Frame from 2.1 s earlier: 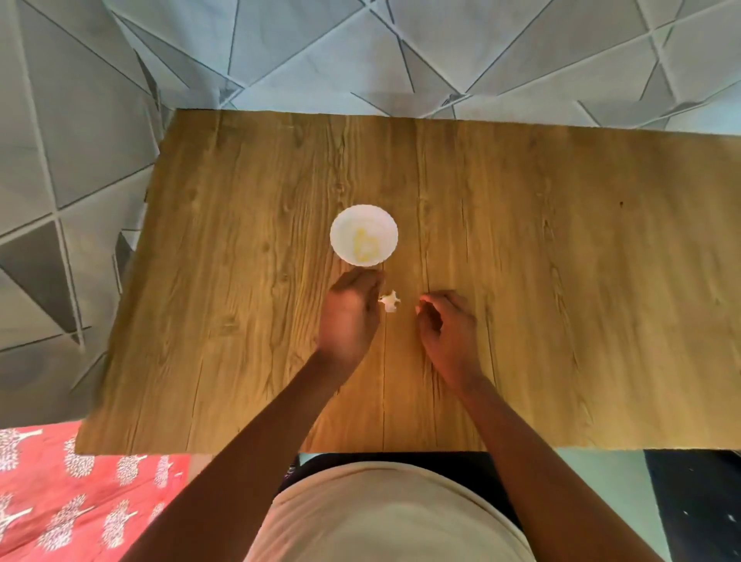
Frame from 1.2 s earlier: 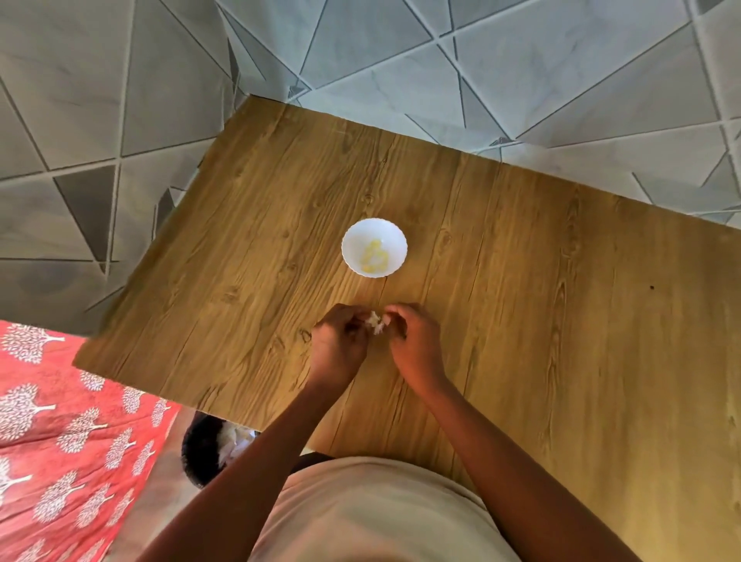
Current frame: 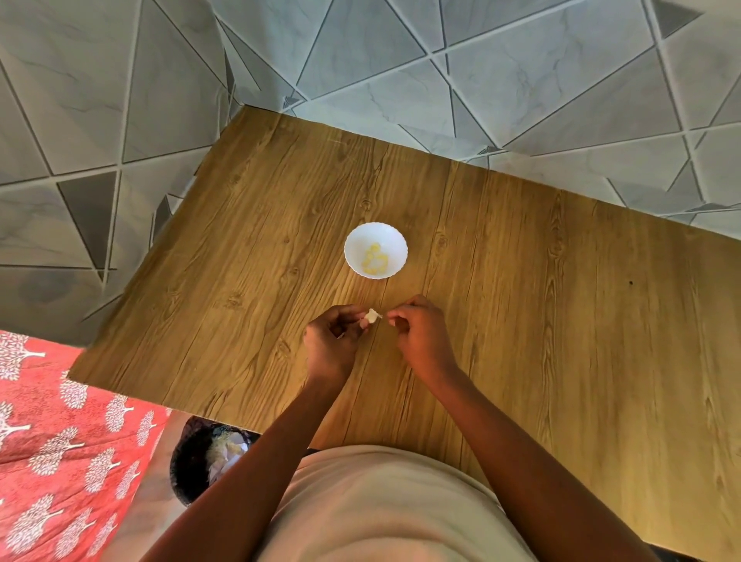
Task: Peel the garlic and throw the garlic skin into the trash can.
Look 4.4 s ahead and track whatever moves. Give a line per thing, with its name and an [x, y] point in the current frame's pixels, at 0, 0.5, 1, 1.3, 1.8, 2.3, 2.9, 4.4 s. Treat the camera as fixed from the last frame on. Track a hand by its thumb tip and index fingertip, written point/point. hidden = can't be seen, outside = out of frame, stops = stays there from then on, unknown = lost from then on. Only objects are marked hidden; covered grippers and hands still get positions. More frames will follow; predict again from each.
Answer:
small white garlic bulb: [372, 315] [383, 316] [382, 322] [382, 322] [368, 317] [353, 316] stops
left hand: [367, 324]/[362, 311] [379, 325]/[375, 306] [380, 330]/[377, 317] [379, 332]/[377, 320] [353, 323]/[362, 309] [345, 332]/[349, 318] [353, 346]/[356, 334] [357, 351]/[360, 337]
right hand: [396, 322]/[388, 312] [389, 321]/[388, 305] [386, 325]/[391, 311] [381, 329]/[388, 314] [402, 338]/[394, 333] [396, 342]/[392, 341] [387, 348]/[389, 347] [392, 355]/[383, 353]

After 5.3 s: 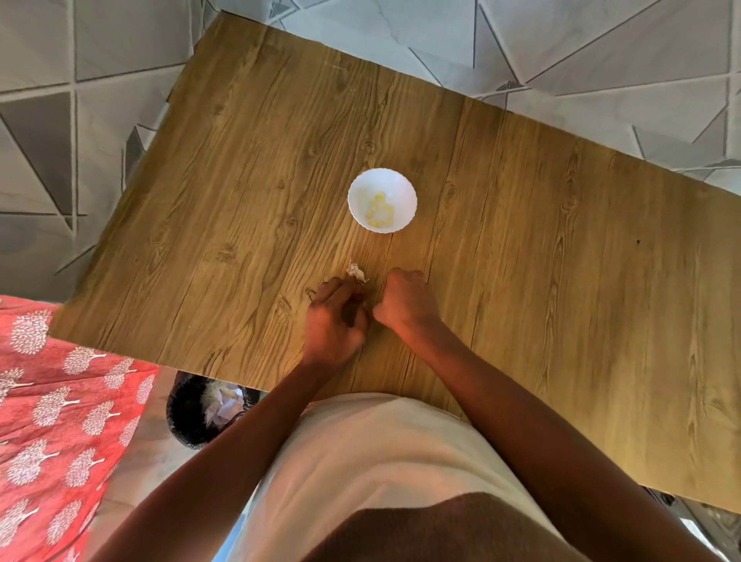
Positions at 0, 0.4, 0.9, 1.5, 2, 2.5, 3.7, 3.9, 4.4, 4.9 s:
small garlic clove: hidden [389, 312] [397, 314] [401, 309] [403, 312] [394, 313] [398, 317] [396, 319] [398, 314] [410, 306]
left hand: [357, 310]/[361, 294] [382, 314]/[384, 298] [389, 315]/[393, 312] [371, 307]/[388, 306] [386, 310]/[391, 307] [402, 311]/[397, 310] [394, 324]/[393, 314] [394, 323]/[389, 324] [392, 317]/[395, 320] [384, 322]/[392, 317]
right hand: [377, 302]/[390, 292] [395, 311]/[392, 306] [400, 314]/[406, 301] [404, 309]/[409, 301] [414, 315]/[404, 309] [401, 315]/[399, 306] [401, 317]/[397, 315] [404, 321]/[397, 318] [412, 313]/[400, 315] [417, 308]/[411, 303]

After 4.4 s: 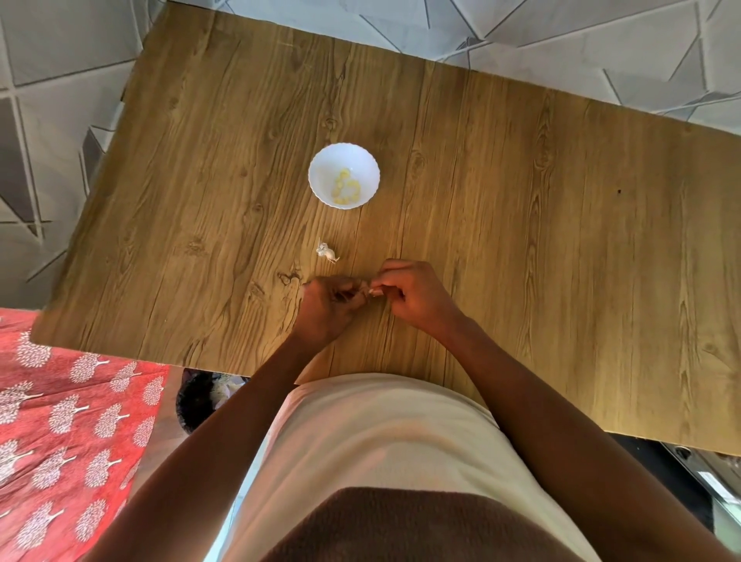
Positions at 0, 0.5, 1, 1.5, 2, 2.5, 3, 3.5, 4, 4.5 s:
left hand: [366, 292]/[369, 295] [358, 298]/[366, 293] [362, 293]/[366, 293] [368, 285]/[371, 278] [375, 289]/[373, 278] [375, 286]/[377, 275] [372, 284]/[373, 274] [367, 284]/[373, 283] [371, 280]/[378, 282] [365, 290]/[364, 286]
right hand: [384, 286]/[372, 289] [389, 281]/[383, 276] stops

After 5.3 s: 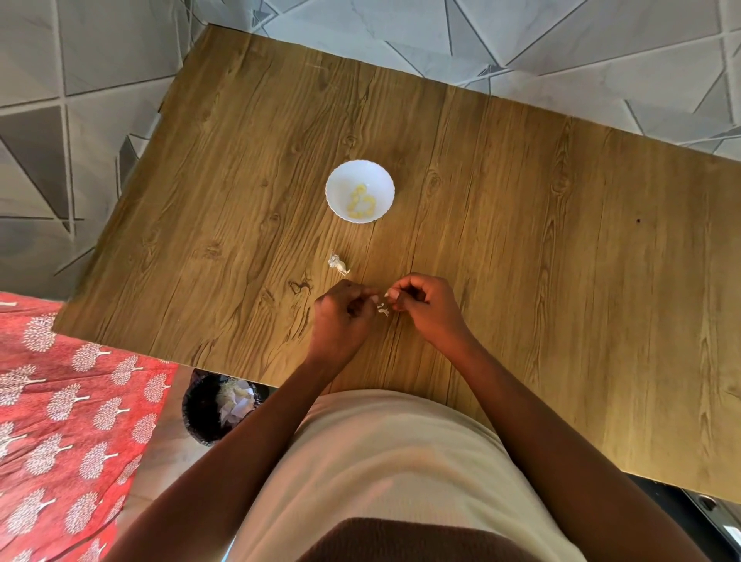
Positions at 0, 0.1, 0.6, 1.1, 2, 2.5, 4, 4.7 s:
small garlic clove: [387, 294] [386, 295] [380, 281] [360, 270] [360, 270] hidden hidden hidden
papery garlic skin scraps: [383, 309] [383, 309] [383, 309] [383, 309] [366, 324] [317, 339] hidden hidden
left hand: [373, 300]/[374, 292] [384, 303]/[381, 292] [356, 309]/[366, 297] [348, 323]/[364, 313] [342, 318]/[350, 302] [313, 302]/[360, 289] [192, 417]/[211, 398] [192, 412]/[208, 397]
right hand: [392, 293]/[388, 295] [391, 293]/[389, 295] [389, 283]/[384, 287] [381, 268]/[371, 270] [378, 346]/[376, 337] [342, 341]/[322, 326] [213, 418]/[207, 416] [206, 399]/[211, 395]

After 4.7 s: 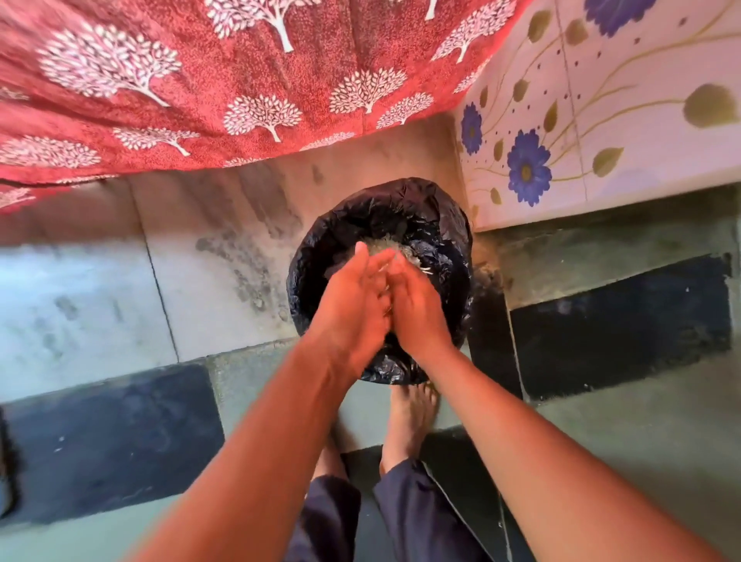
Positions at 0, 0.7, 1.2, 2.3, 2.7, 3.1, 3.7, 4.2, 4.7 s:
left hand: [354, 248]/[395, 259] [367, 261]/[397, 271] unknown
right hand: [393, 260]/[388, 252] [397, 272]/[388, 272] unknown

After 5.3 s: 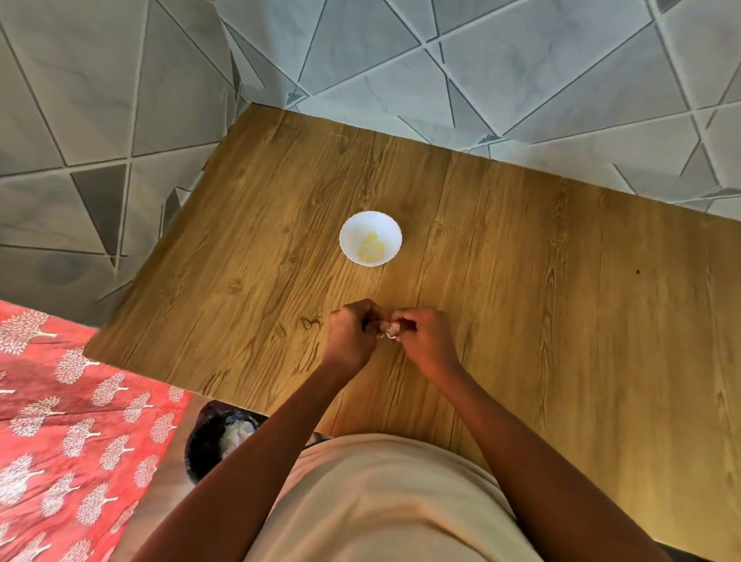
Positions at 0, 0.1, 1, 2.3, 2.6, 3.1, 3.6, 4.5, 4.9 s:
small white garlic bulb: [390, 330] [390, 329] [391, 329] [370, 316] stops
left hand: [375, 326]/[383, 321] [372, 325]/[383, 320] [385, 330]/[390, 320] [355, 331]/[358, 326] [355, 326]/[357, 320] [359, 324]/[361, 319] [383, 342]/[390, 331] [394, 330]/[399, 322] [398, 328]/[398, 326]
right hand: [393, 325]/[388, 320] [397, 326]/[390, 320] [391, 336]/[392, 326] [402, 337]/[402, 340] [400, 334]/[404, 335] [396, 330]/[400, 330] [397, 330]/[397, 339] [406, 321]/[406, 339] [403, 323]/[403, 336]

